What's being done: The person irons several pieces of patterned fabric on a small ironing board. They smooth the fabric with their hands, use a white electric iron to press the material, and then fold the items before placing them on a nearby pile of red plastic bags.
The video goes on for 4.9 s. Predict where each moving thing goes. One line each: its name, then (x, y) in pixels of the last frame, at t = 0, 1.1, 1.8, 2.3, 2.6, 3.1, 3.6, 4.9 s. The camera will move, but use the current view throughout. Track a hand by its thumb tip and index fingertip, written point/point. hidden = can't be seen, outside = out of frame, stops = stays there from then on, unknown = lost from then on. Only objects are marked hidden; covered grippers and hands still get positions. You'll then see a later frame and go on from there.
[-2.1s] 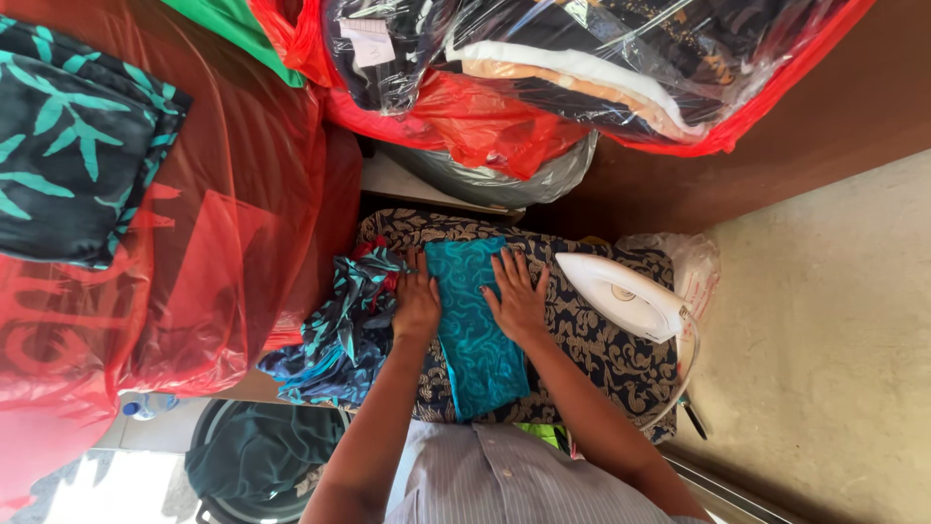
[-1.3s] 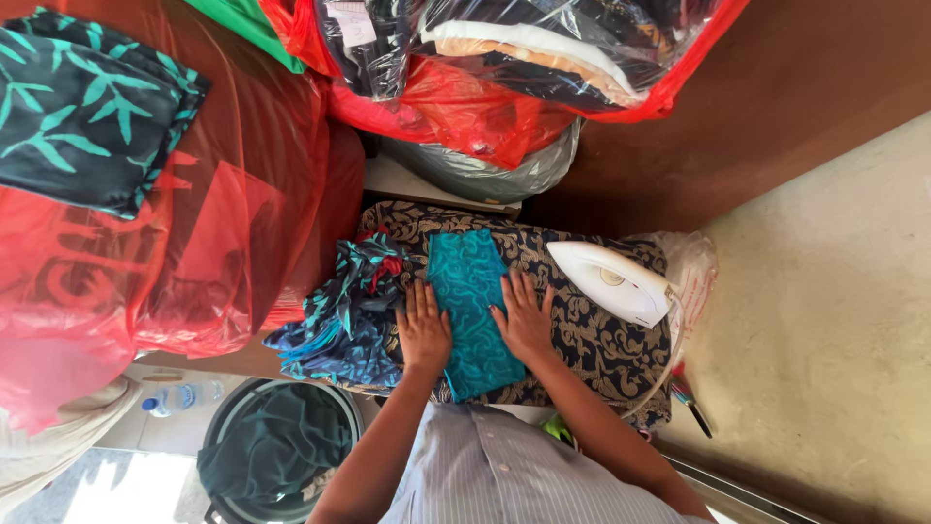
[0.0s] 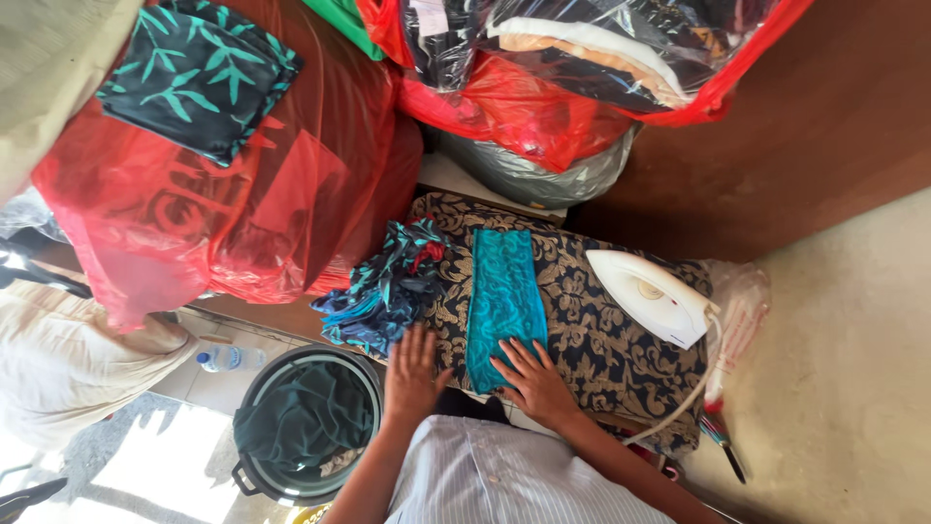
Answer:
teal patterned cloth: (505, 309) (517, 307) (519, 315) (523, 341) (520, 338) stops
white electric iron: (650, 297) (650, 297) (650, 297) (650, 297) (650, 297) (650, 297) (618, 292) (510, 332)
left hand: (453, 370)/(432, 330) (446, 360)/(424, 319) (445, 316)/(431, 308) (484, 338)/(489, 325) (491, 337)/(500, 325) (464, 358)/(465, 330) (450, 337)/(453, 321) (442, 335)/(445, 310)
right hand: (500, 389)/(492, 356) (614, 335)/(615, 321) (597, 330)/(601, 326) (550, 338)/(538, 331) (517, 345)/(513, 334) (579, 330)/(587, 304) (612, 291)/(629, 271) (494, 344)/(503, 312)

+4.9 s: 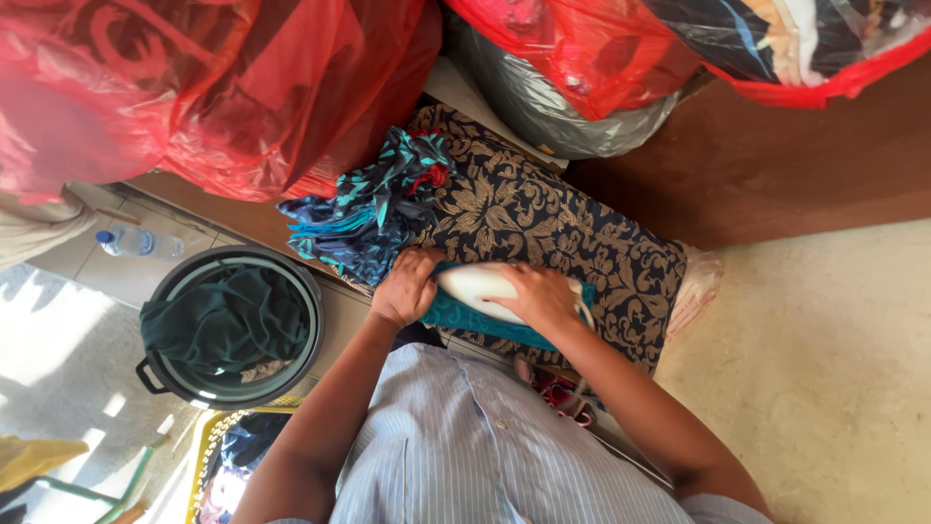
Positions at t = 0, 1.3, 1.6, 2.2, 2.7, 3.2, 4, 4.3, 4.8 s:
teal patterned cloth: (486, 322) (486, 322) (486, 322) (486, 322) (486, 322) (486, 322) (520, 298) (540, 302) (509, 292)
white electric iron: (500, 293) (576, 286) (559, 328) (538, 321) (528, 305) (640, 271) (655, 284) stops
right hand: (485, 303)/(500, 272) (563, 286)/(584, 266) (552, 337)/(557, 308) (522, 337)/(527, 302) (508, 318)/(519, 281) (631, 262)/(661, 245) (594, 308)/(598, 309) (601, 309)/(606, 298) (459, 330)/(472, 285)

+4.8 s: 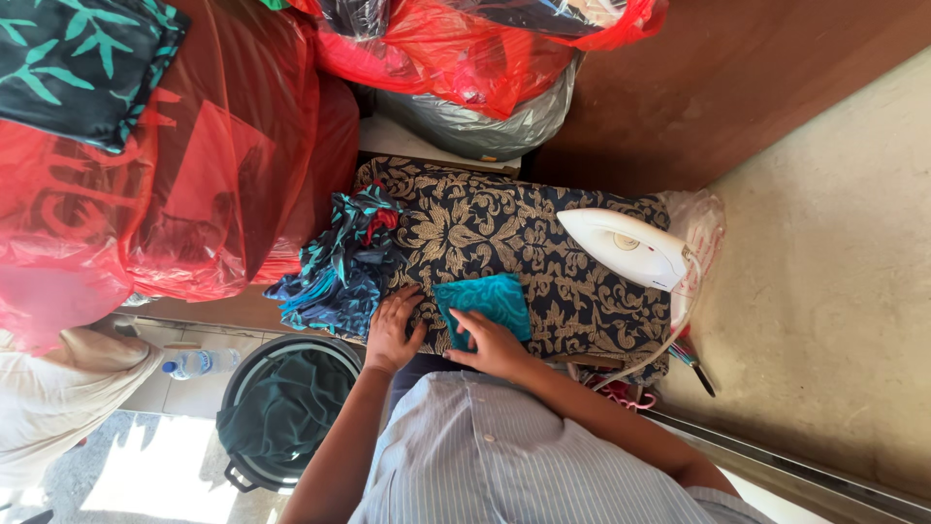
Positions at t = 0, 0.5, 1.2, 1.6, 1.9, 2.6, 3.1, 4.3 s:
white electric iron: (626, 247) (626, 247) (626, 247) (626, 247) (626, 247) (626, 247) (530, 300) (550, 327)
left hand: (421, 322)/(419, 294) (480, 334)/(467, 286) (483, 337)/(467, 286) (483, 338)/(469, 287) (483, 340)/(466, 287) (447, 341)/(416, 283) (443, 336)/(416, 288) (441, 334)/(419, 291)
right hand: (451, 357)/(450, 311) (485, 319)/(495, 278) (513, 267)/(515, 266) (507, 266)/(507, 267) (515, 257)/(511, 256) (545, 277)/(556, 242) (526, 306)/(526, 279) (540, 339)/(556, 308)

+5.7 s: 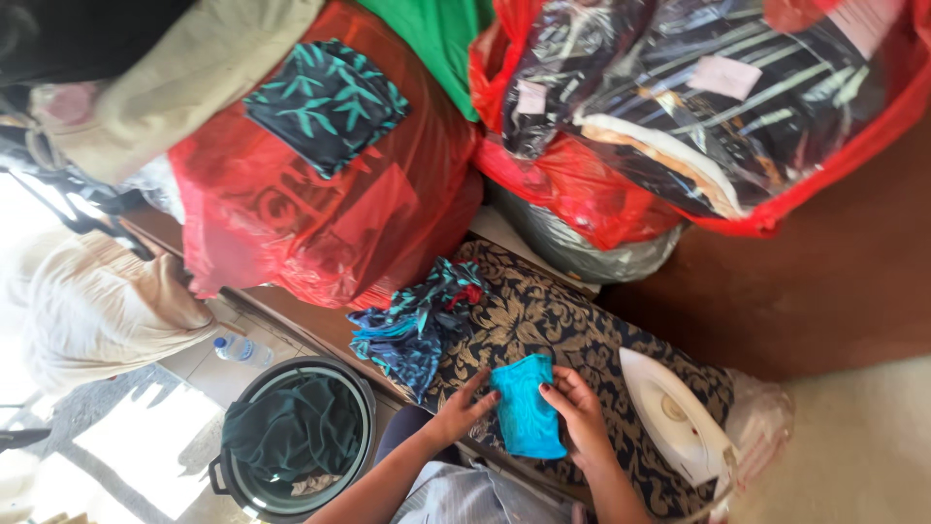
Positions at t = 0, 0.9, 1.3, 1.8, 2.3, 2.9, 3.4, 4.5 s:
teal patterned cloth: (527, 408) (402, 214) (338, 84) (335, 82) (321, 111) stops
white electric iron: (675, 415) (675, 415) (675, 415) (675, 415) (675, 415) (675, 415) (675, 415) (679, 392)
navy cloth with small blue leaves: (412, 364) (412, 364) (412, 364) (412, 364) (412, 364) (412, 364) (412, 364) (416, 342)
left hand: (496, 398)/(486, 373) (385, 197)/(388, 179) (333, 57)/(327, 18) (371, 114)/(367, 74) (366, 116)/(362, 77) (461, 323)/(458, 276) (478, 440)/(469, 397) (416, 362)/(411, 360)
right hand: (544, 390)/(544, 376) (484, 240)/(485, 223) (401, 138)/(410, 108) (369, 128)/(373, 89) (368, 159)/(387, 112) (468, 326)/(473, 287) (501, 399)/(510, 363) (646, 375)/(656, 352)

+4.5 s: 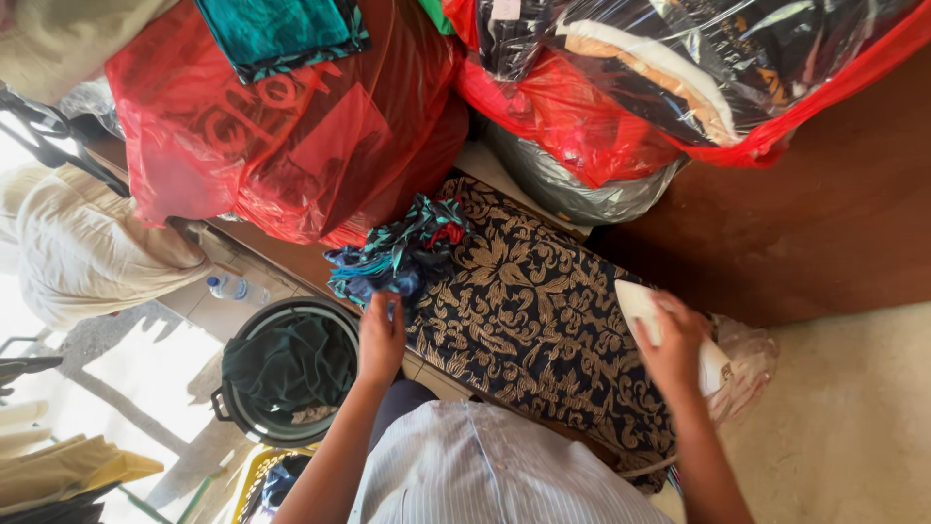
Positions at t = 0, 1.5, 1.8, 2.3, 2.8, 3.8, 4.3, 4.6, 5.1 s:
white electric iron: (669, 338) (663, 332) (663, 332) (663, 332) (663, 332) (513, 322) (518, 311) (511, 321) (576, 297)
navy cloth with small blue leaves: (399, 284) (573, 253) (546, 276) (512, 291) (497, 297) stops
left hand: (400, 304)/(394, 302) (524, 218)/(530, 208) (452, 296)/(463, 290) (481, 340)/(483, 318) (495, 374)/(477, 315) (468, 373)/(425, 317) (467, 380)/(423, 317) stops
right hand: (636, 321)/(649, 297) (641, 259)/(642, 251) (536, 350)/(534, 342) (495, 332)/(490, 326) (539, 312)/(547, 271) (499, 350)/(499, 321) (501, 318)/(504, 293) (489, 325)/(492, 297) (556, 280)/(580, 276)

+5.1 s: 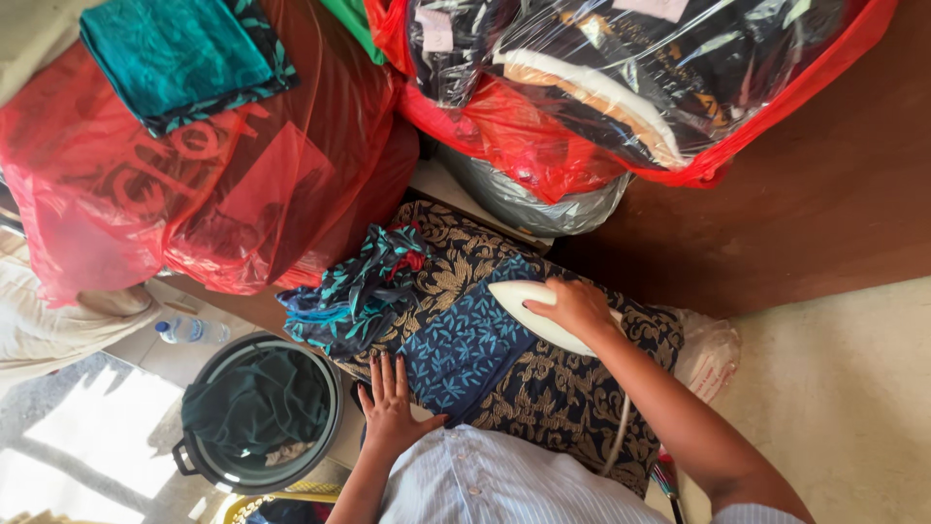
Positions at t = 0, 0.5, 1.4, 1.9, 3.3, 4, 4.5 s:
white electric iron: (550, 314) (590, 324) (646, 352) stops
navy cloth with small blue leaves: (465, 344) (465, 344) (475, 380) (496, 278) (459, 324) (455, 331) (470, 328)
left hand: (445, 419)/(394, 356) (437, 438)/(419, 373) (460, 412)/(448, 386) (449, 308)/(457, 304) (449, 346)/(448, 327) (424, 327)/(427, 307) (387, 376)/(403, 355)
right hand: (527, 305)/(551, 296) (569, 306)/(594, 307) (490, 393)/(486, 388) (549, 300)/(536, 284) (487, 350)/(479, 342) (499, 323)/(493, 315) (549, 349)/(536, 338)

